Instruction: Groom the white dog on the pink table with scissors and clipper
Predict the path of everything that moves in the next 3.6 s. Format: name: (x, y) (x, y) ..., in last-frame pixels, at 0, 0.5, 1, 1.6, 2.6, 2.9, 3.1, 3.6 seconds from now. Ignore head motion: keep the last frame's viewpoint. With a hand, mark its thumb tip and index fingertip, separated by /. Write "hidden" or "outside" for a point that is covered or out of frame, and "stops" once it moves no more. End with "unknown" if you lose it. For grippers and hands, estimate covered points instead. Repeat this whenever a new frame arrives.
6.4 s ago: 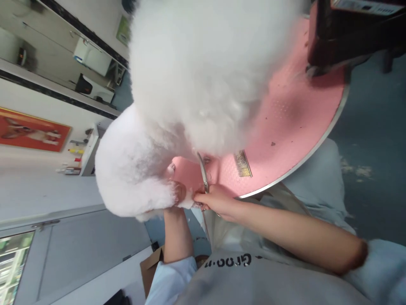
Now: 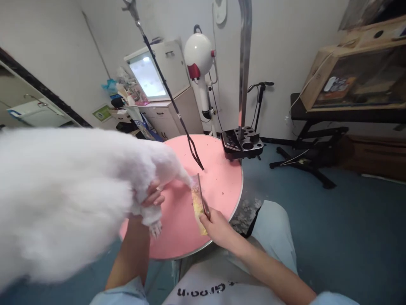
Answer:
white fluffy dog: hidden hidden (4, 109) (24, 100) (36, 111) (41, 106) (45, 106) (41, 106)
metal grooming scissors: (203, 202) (248, 187) (193, 168) (199, 171) (149, 192) (153, 189) (147, 189) (137, 185)
metal grooming comb: (198, 208) (245, 183) (178, 177) (182, 179) (139, 198) (139, 191) (134, 189) (118, 202)
right hand: (194, 214)/(193, 219) (249, 195)/(250, 203) (185, 180)/(190, 181) (190, 178)/(188, 182) (128, 199)/(137, 199) (134, 190)/(139, 191) (127, 190)/(131, 189) (119, 199)/(121, 199)

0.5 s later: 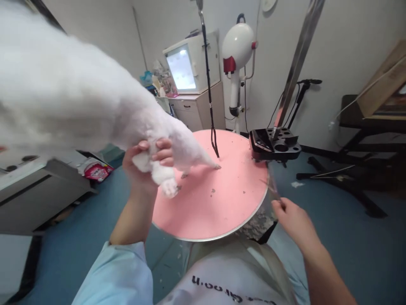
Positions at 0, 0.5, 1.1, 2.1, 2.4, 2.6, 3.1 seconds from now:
white fluffy dog: hidden (97, 88) (112, 80) (122, 89) (126, 85) stops
metal grooming scissors: (274, 193) (218, 163) (223, 167) (173, 178) (178, 175) (173, 174) (167, 169)
metal grooming comb: (271, 188) (203, 169) (205, 172) (164, 181) (165, 175) (162, 172) (150, 180)
right hand: (275, 202)/(274, 210) (209, 173)/(214, 174) (213, 172)/(211, 175) (156, 180)/(162, 182) (161, 173)/(165, 175) (157, 172)/(160, 172) (151, 178)/(153, 178)

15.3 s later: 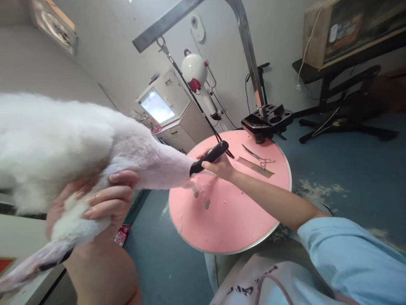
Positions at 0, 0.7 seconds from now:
black electric clipper: (210, 157) (208, 174)
left hand: (92, 175)/(103, 179) (104, 179)/(107, 182)
right hand: (201, 166)/(201, 159) (201, 178)/(203, 172)

